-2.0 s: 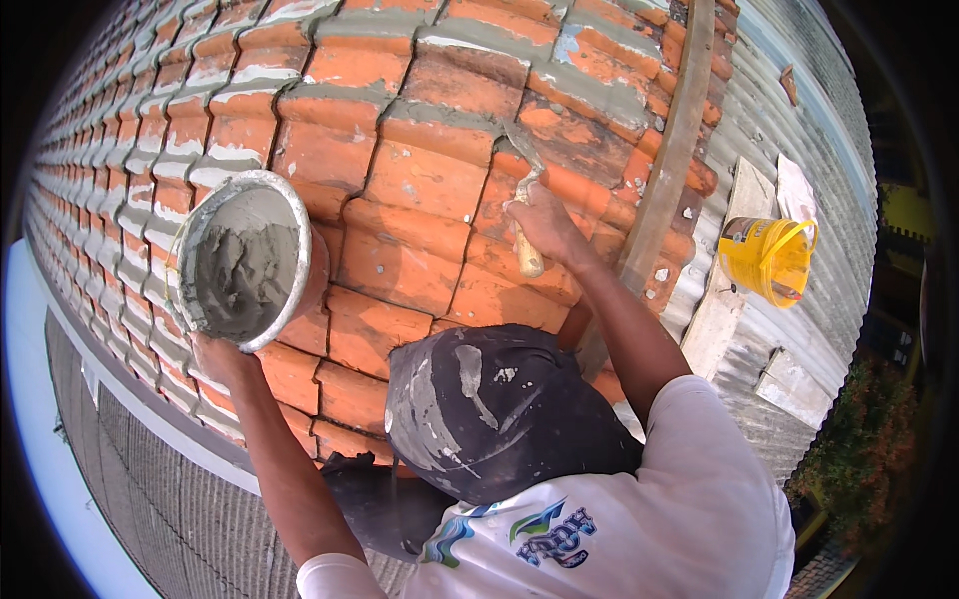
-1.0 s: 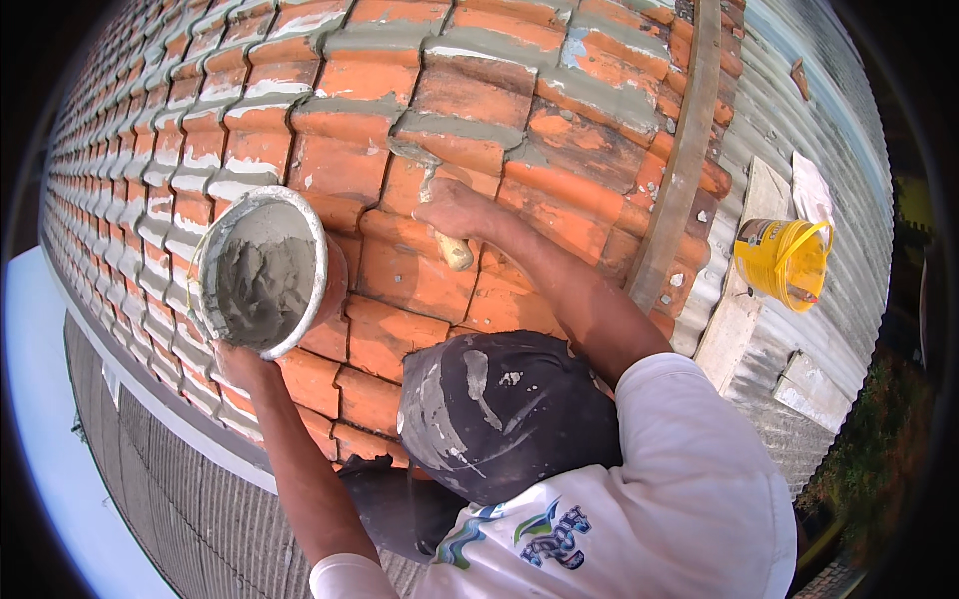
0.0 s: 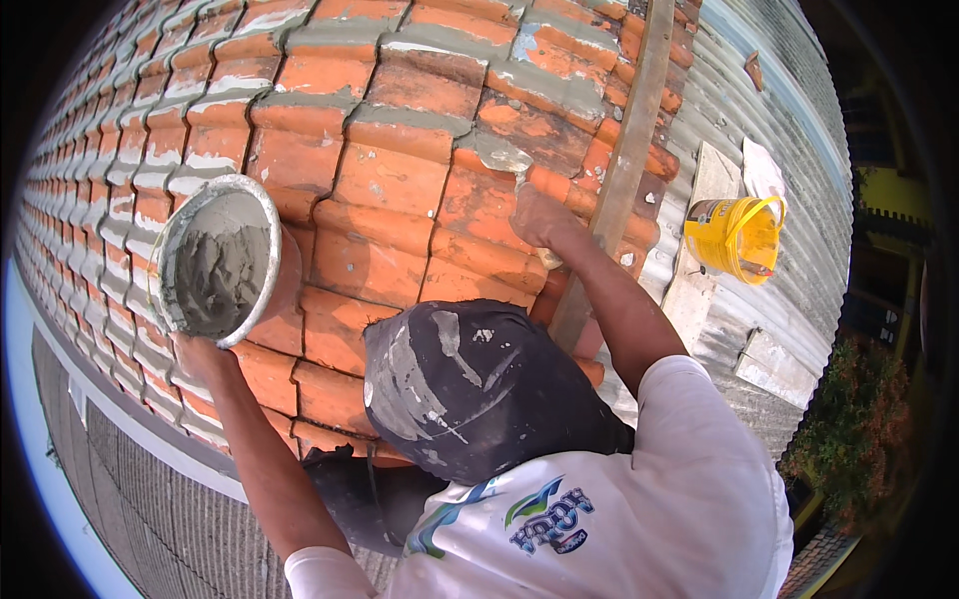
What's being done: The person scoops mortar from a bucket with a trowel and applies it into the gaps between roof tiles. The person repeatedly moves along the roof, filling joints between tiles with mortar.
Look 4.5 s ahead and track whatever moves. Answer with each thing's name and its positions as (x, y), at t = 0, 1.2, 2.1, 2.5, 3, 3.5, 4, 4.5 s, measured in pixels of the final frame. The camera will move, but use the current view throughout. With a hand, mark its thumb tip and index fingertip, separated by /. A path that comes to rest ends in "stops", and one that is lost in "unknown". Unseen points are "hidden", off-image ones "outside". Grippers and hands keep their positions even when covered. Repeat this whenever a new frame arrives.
metal trowel with wooden handle: (514, 168) (213, 174) (550, 140) (570, 185) (585, 200) (592, 187) (576, 184) (546, 184)
right hand: (518, 211)/(527, 207) (246, 229)/(249, 224) (576, 187)/(581, 176) (547, 227)/(564, 223) (592, 252)/(601, 249) (599, 235)/(608, 231) (584, 227)/(596, 214) (538, 234)/(545, 227)

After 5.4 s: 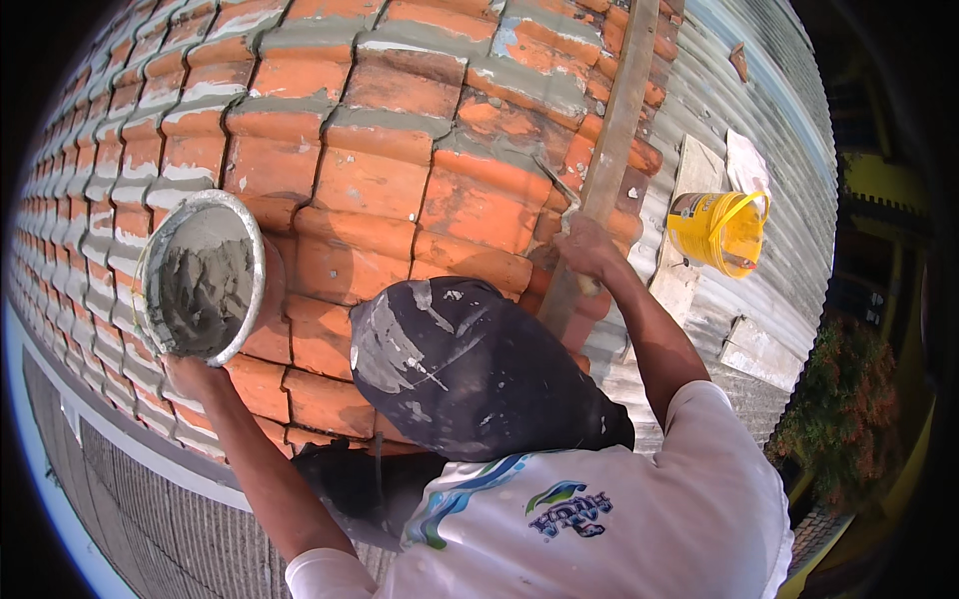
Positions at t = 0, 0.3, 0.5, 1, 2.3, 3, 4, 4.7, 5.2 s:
metal trowel with wooden handle: (566, 195) (534, 192) (542, 176) (500, 181) (148, 246) (175, 227) (213, 194) (205, 394) (234, 392)
white-rimmed mortar bucket: (205, 279) (206, 279) (207, 278) (209, 280) (212, 344) (216, 375) (214, 380) stops
left hand: (172, 345)/(175, 335) (173, 345)/(176, 334) (172, 344)/(176, 333) (175, 344)/(178, 333) (214, 397)/(193, 391) (210, 423)/(196, 415) (191, 430)/(197, 421) (191, 437)/(203, 412) (191, 439)/(203, 411)
right hand: (562, 237)/(573, 232) (538, 234)/(549, 227) (531, 224)/(542, 219) (501, 230)/(515, 220) (176, 270)/(191, 262) (209, 241)/(218, 220) (237, 197)/(247, 176) (225, 383)/(228, 375) (236, 381)/(240, 364)

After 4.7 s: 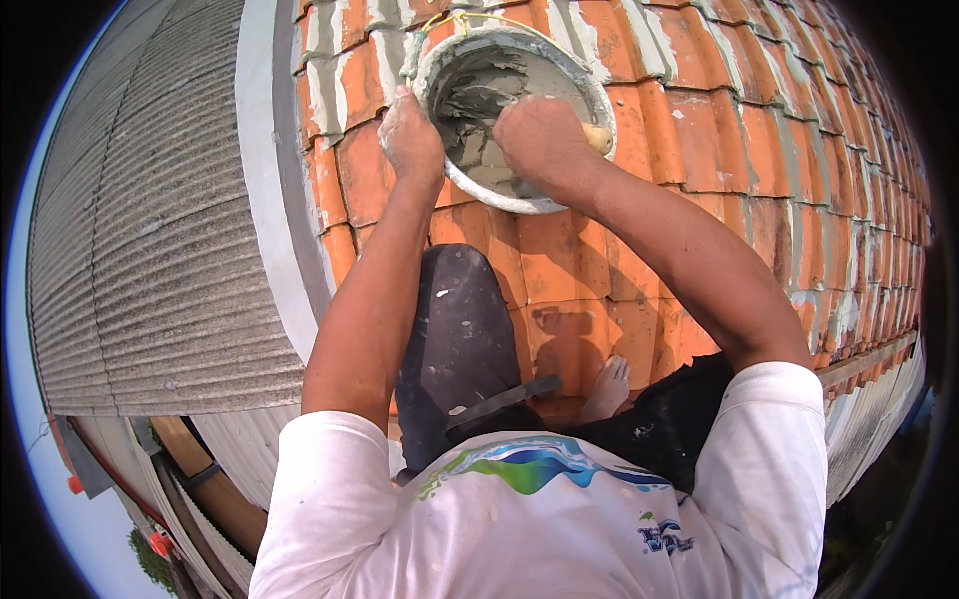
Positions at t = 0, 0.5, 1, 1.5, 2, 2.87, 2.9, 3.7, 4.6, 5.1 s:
metal trowel with wooden handle: (487, 108) (502, 149) (676, 108) (669, 114) (676, 139) (672, 119) (672, 121) (660, 124) (674, 124) (669, 145)
left hand: (397, 88)/(425, 99) (399, 90)/(433, 100) (400, 137)/(398, 128) (428, 226)/(429, 207) unknown
right hand: (522, 140)/(526, 140) (532, 156)/(544, 155) (699, 141)/(697, 163) (633, 136)/(644, 144) (653, 159)/(658, 161) (628, 139)/(643, 140) (627, 138)/(643, 142) (642, 149)/(648, 154) (650, 149)/(653, 153) (636, 171)/(644, 172)

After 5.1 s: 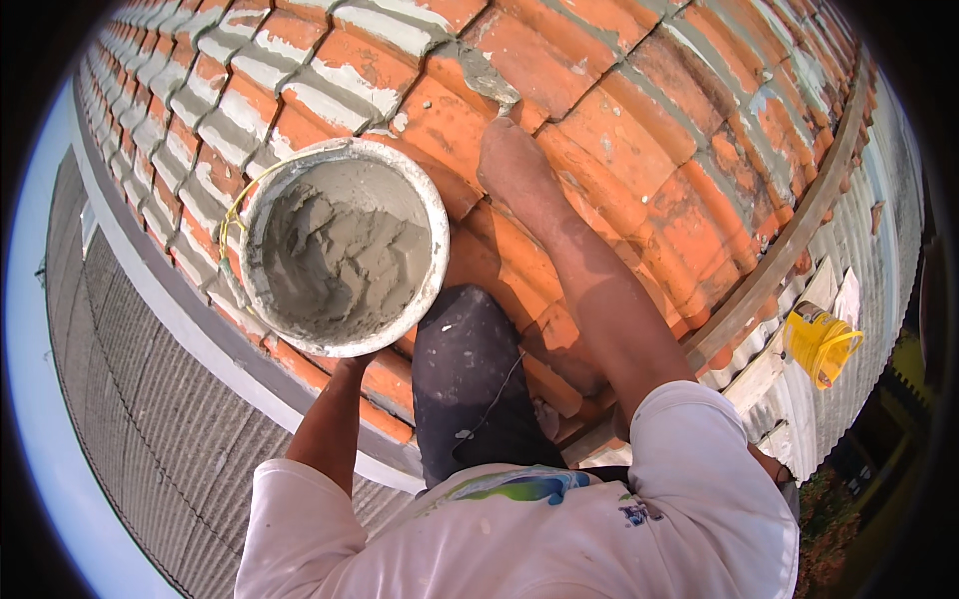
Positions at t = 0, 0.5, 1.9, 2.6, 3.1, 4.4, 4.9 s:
metal trowel with wooden handle: (501, 96) (502, 81) (360, 288) (567, 125) (560, 113) (536, 101) (477, 83)
left hand: (392, 321)/(368, 295) (394, 317)/(368, 291) (403, 301)/(358, 281) (387, 310)/(353, 293) (382, 310)/(352, 294) unknown
right hand: (495, 152)/(504, 142) (507, 131)/(511, 125) (376, 285)/(411, 287) (555, 179)/(568, 162) (558, 167)/(565, 157) (513, 148)/(524, 145) (479, 140)/(488, 129)

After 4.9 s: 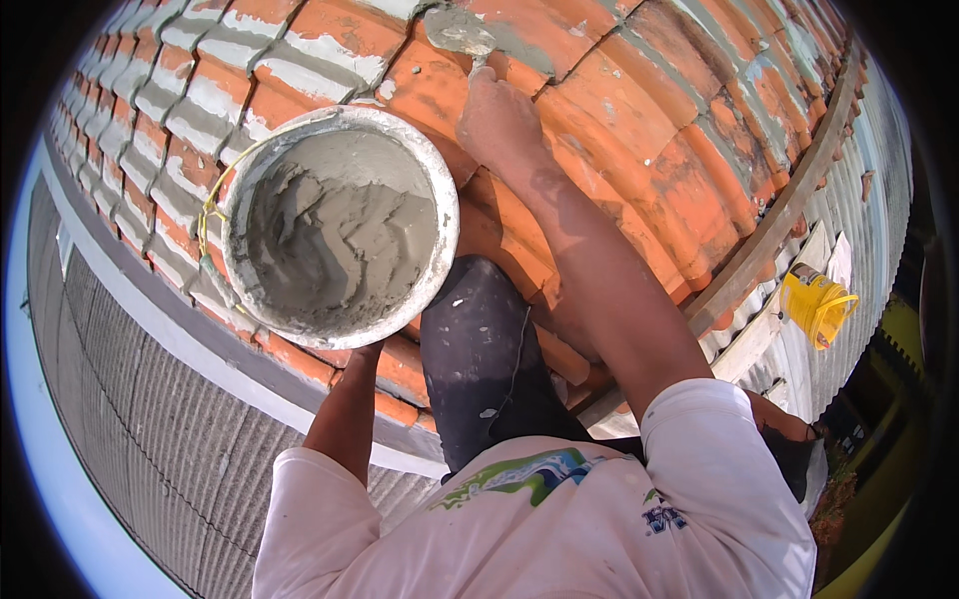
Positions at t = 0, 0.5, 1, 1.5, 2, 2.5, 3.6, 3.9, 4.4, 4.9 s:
metal trowel with wooden handle: (472, 45) (564, 107) (566, 114) (346, 240) (369, 251) (646, 118) (575, 121) (555, 108) (575, 150) (603, 167)
right hand: (476, 104)/(485, 93) (561, 164)/(569, 151) (552, 165)/(568, 158) (388, 248)/(390, 238) (405, 231)/(448, 208) (648, 167)/(655, 166) (541, 167)/(559, 160) (527, 159)/(553, 143) (560, 201)/(575, 194) (589, 223)/(600, 214)

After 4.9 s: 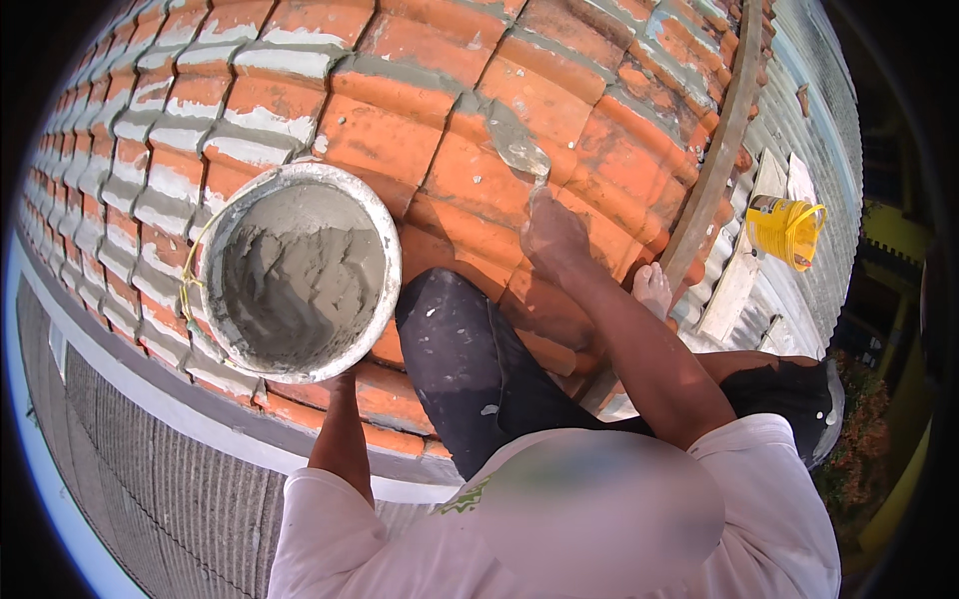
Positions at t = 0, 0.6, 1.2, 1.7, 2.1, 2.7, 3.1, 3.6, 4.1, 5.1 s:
metal trowel with wooden handle: (530, 162) (551, 150) (511, 148) (546, 161) (570, 162) (545, 156) (528, 140) (534, 138) (589, 172) (533, 157)
right hand: (532, 217)/(540, 206) (565, 199)/(564, 187) (516, 194)/(524, 185) (545, 212)/(553, 203) (566, 212)/(576, 202) (545, 201)/(554, 192) (532, 193)/(539, 182) (549, 183)/(552, 181) (595, 220)/(600, 207) (536, 206)/(546, 193)

